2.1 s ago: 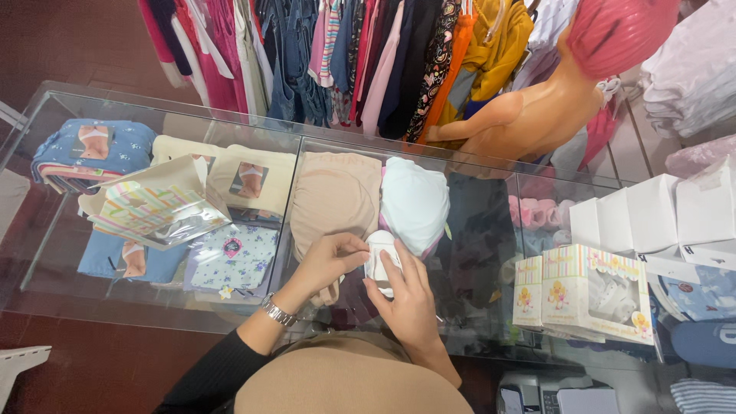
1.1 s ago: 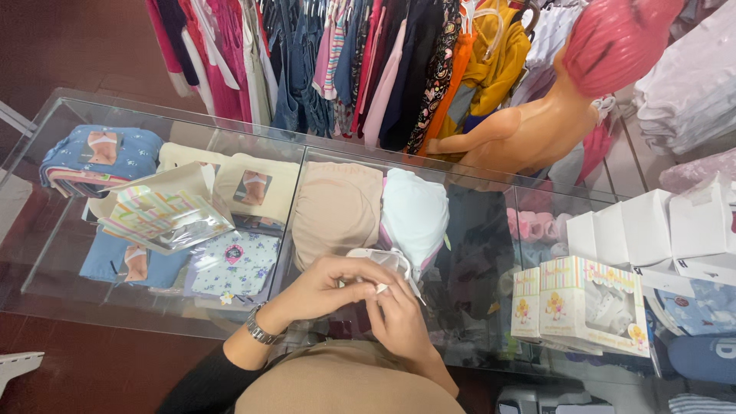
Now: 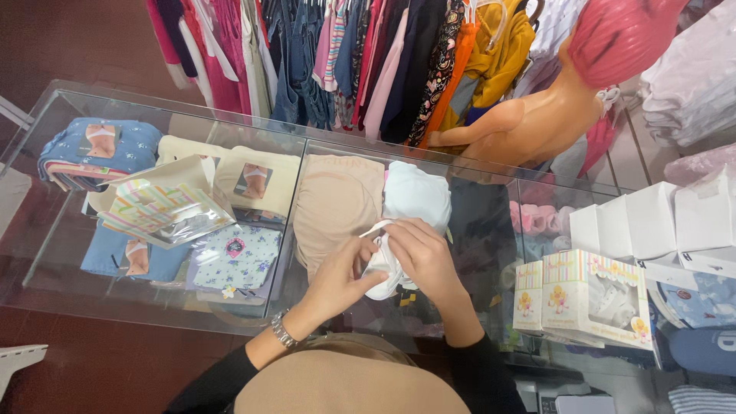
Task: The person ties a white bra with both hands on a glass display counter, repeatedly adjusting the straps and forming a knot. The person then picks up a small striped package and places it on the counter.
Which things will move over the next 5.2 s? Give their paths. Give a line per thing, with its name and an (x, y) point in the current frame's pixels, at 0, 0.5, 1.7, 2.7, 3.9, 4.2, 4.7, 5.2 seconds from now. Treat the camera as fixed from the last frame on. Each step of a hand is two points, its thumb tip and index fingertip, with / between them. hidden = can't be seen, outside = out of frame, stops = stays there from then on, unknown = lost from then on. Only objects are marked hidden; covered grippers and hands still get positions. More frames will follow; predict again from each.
white baby shoe with lace: (383, 269) (389, 267) (398, 274) (388, 270) (392, 273) (393, 274) (395, 271) (398, 261)
left hand: (386, 279)/(376, 253) (383, 285)/(387, 251) (399, 263)/(396, 261) (397, 261)/(396, 258) (398, 265)/(399, 259) (398, 264)/(398, 260) (398, 272)/(397, 270) (389, 296)/(392, 296)
right hand: (390, 238)/(383, 229) (383, 234)/(375, 225) (412, 257)/(414, 251) (407, 257)/(414, 251) (407, 259)/(424, 249) (412, 262)/(424, 245) (397, 272)/(417, 240) (405, 273)/(415, 241)

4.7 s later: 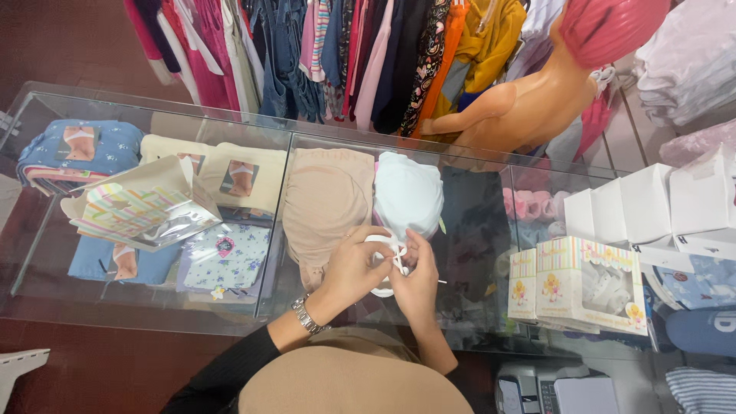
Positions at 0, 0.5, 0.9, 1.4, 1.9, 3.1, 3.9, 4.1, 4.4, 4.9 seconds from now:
white baby shoe with lace: (388, 263) (389, 254) (387, 256) (387, 256) (386, 256) (386, 256) (380, 259) (383, 254) (383, 251) (386, 247)
left hand: (390, 264)/(389, 262) (379, 291)/(381, 291) (363, 284)/(365, 282) (384, 251)/(383, 249) (378, 251)/(375, 250) (375, 259)/(377, 254) (363, 256)/(370, 253) (362, 253)/(361, 255) (363, 256)/(362, 256) (323, 259)/(327, 267)
right hand: (390, 264)/(408, 232) (398, 265)/(407, 233) (404, 266)/(406, 233) (393, 254)/(392, 249) (391, 251)/(394, 252) (385, 255)/(383, 257) (375, 257)/(375, 255) (369, 271)/(382, 274) (377, 277)/(386, 276) (390, 272)/(401, 276)

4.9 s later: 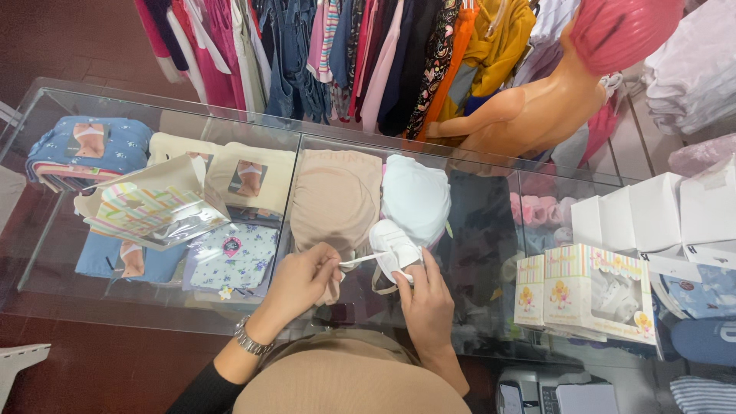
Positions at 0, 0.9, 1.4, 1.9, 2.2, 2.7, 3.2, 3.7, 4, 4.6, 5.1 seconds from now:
white baby shoe with lace: (394, 250) (389, 261) (388, 261) (386, 264) (385, 264) (382, 264) (387, 263) (388, 263) (388, 269) (383, 260) (381, 258)
left hand: (332, 261)/(336, 269) (372, 257)/(370, 258) (374, 260)/(372, 257) (369, 263)/(367, 259) (371, 257)/(371, 255) (371, 245)/(370, 251) (378, 255)/(376, 252) (380, 259)/(373, 260) (387, 257)/(379, 258) (367, 243)/(370, 238) (376, 280)/(353, 292)
right hand: (397, 275)/(408, 279) (384, 290)/(403, 293) (399, 269)/(403, 280) (377, 294)/(398, 281) (381, 290)/(398, 279) (380, 289)/(395, 283) (376, 285)/(390, 281) (375, 285)/(390, 283) (375, 285)/(390, 285) (374, 281)/(391, 287) (375, 280)/(390, 270)

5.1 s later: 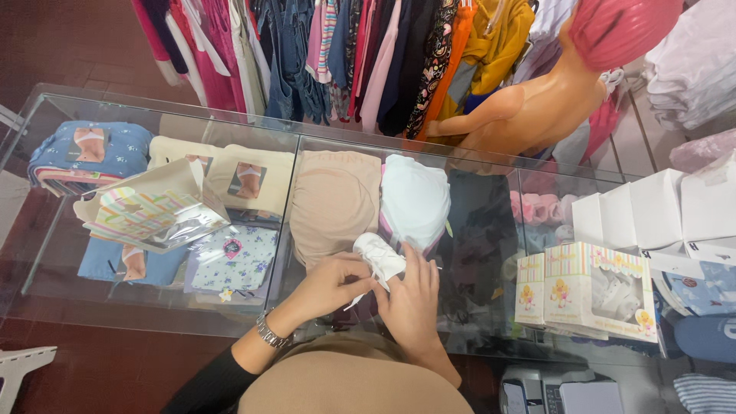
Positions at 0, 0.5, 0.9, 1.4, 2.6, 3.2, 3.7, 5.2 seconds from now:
white baby shoe with lace: (379, 258) (381, 258) (384, 260) (387, 262) (383, 262) (380, 260) (380, 257) (378, 273)
left hand: (374, 280)/(352, 293) (350, 306)/(324, 306) (377, 252)/(376, 253) (381, 248)/(369, 258) (376, 261)/(383, 257) (367, 271)/(371, 261) (381, 271)/(358, 273) (351, 250)/(372, 264)
right hand: (374, 280)/(390, 269) (374, 282)/(390, 279) (370, 284)/(394, 295) (370, 279)/(392, 285) (369, 282)/(388, 279) (370, 284)/(385, 270) (369, 280)/(386, 274) (372, 304)/(399, 281)

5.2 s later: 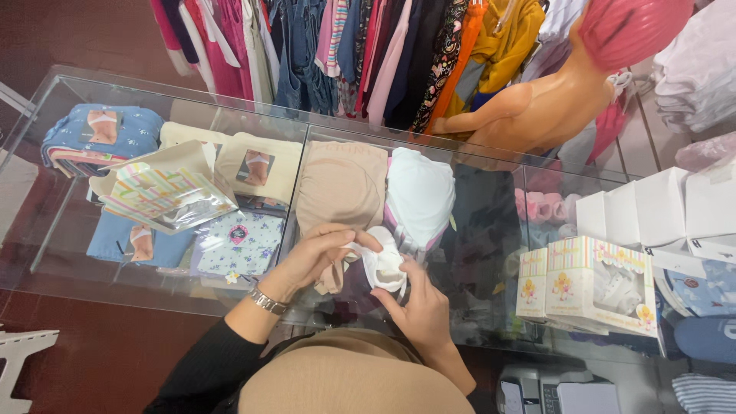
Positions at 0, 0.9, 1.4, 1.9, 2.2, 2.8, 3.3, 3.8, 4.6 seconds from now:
white baby shoe with lace: (383, 260) (388, 269) (389, 269) (391, 259) (388, 256) (388, 254) (390, 254) (397, 251) (390, 248)
left hand: (357, 235)/(377, 249) (406, 253)/(410, 252) (394, 258)/(401, 263) (398, 268)/(392, 260) (393, 269)/(393, 259) (392, 271)/(396, 261) (392, 257)/(391, 257) (391, 256)/(390, 260) (380, 275)/(378, 273)
right hand: (375, 291)/(402, 269) (408, 256)/(409, 239) (414, 251)/(413, 245) (406, 263)/(408, 250) (405, 264)/(408, 248) (405, 260)/(412, 243) (403, 260)/(415, 244) (395, 273)/(415, 236) (405, 267)/(412, 242)

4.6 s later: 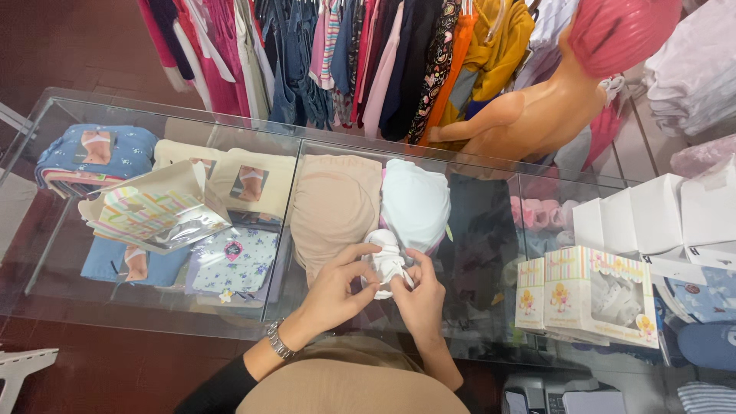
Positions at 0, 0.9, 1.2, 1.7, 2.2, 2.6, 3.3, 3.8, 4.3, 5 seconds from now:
left hand: (375, 290)/(373, 289) (371, 266)/(374, 265) (378, 268)/(378, 258) (371, 253)/(374, 253) (373, 257)/(378, 254) (368, 257)/(378, 252) (345, 256)/(344, 260) (364, 250)/(365, 252) (366, 248)/(361, 254) (370, 245)/(382, 238)
right hand: (401, 281)/(408, 255) (387, 271)/(394, 245) (388, 265)/(389, 261) (387, 258)/(388, 259) (383, 259)/(386, 262) (379, 259)/(383, 261) (381, 280)/(395, 289) (373, 296)/(389, 295) (381, 302)/(396, 293) (373, 300)/(386, 295)

